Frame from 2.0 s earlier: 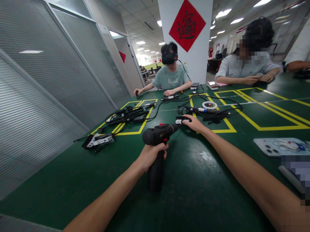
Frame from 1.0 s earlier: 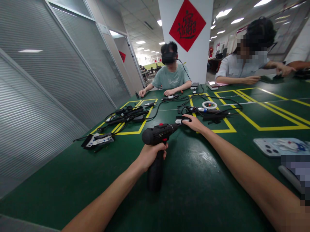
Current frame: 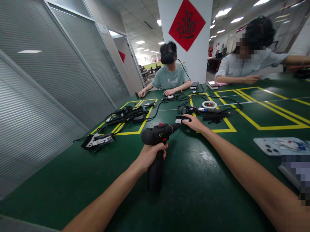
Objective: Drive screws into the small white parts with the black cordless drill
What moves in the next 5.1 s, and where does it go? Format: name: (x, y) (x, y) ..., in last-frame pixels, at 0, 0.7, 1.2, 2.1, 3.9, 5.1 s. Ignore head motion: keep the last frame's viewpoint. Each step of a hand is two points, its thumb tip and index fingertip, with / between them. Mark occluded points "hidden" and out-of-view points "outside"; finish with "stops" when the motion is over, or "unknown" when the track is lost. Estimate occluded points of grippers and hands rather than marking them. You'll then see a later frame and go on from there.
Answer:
black cordless drill: (156, 142) (156, 141) (157, 141) (159, 148) (190, 175) (190, 175)
left hand: (166, 146)/(168, 146) (167, 146)/(168, 146) (167, 146)/(169, 146) (167, 156)/(171, 152) (211, 225)/(261, 208) (179, 123)/(179, 120)
right hand: (183, 121)/(182, 115) (183, 121)/(182, 115) (183, 121)/(182, 115) (183, 122)/(182, 115) (187, 109)/(187, 109) (187, 117)/(182, 117)

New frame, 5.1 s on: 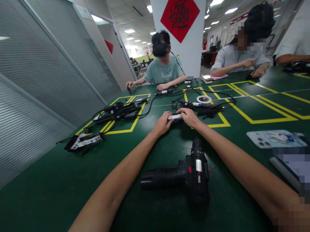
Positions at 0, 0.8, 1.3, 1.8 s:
small black plastic housing: (174, 120) (151, 131) (116, 150) (38, 192)
small white notched plate: (175, 117) (182, 117) (182, 117) (180, 119)
left hand: (173, 120)/(174, 116) (154, 134)/(149, 130) unknown
right hand: (181, 113)/(177, 113) (187, 112)/(186, 115) (186, 114)/(185, 115) (183, 114)/(182, 117)

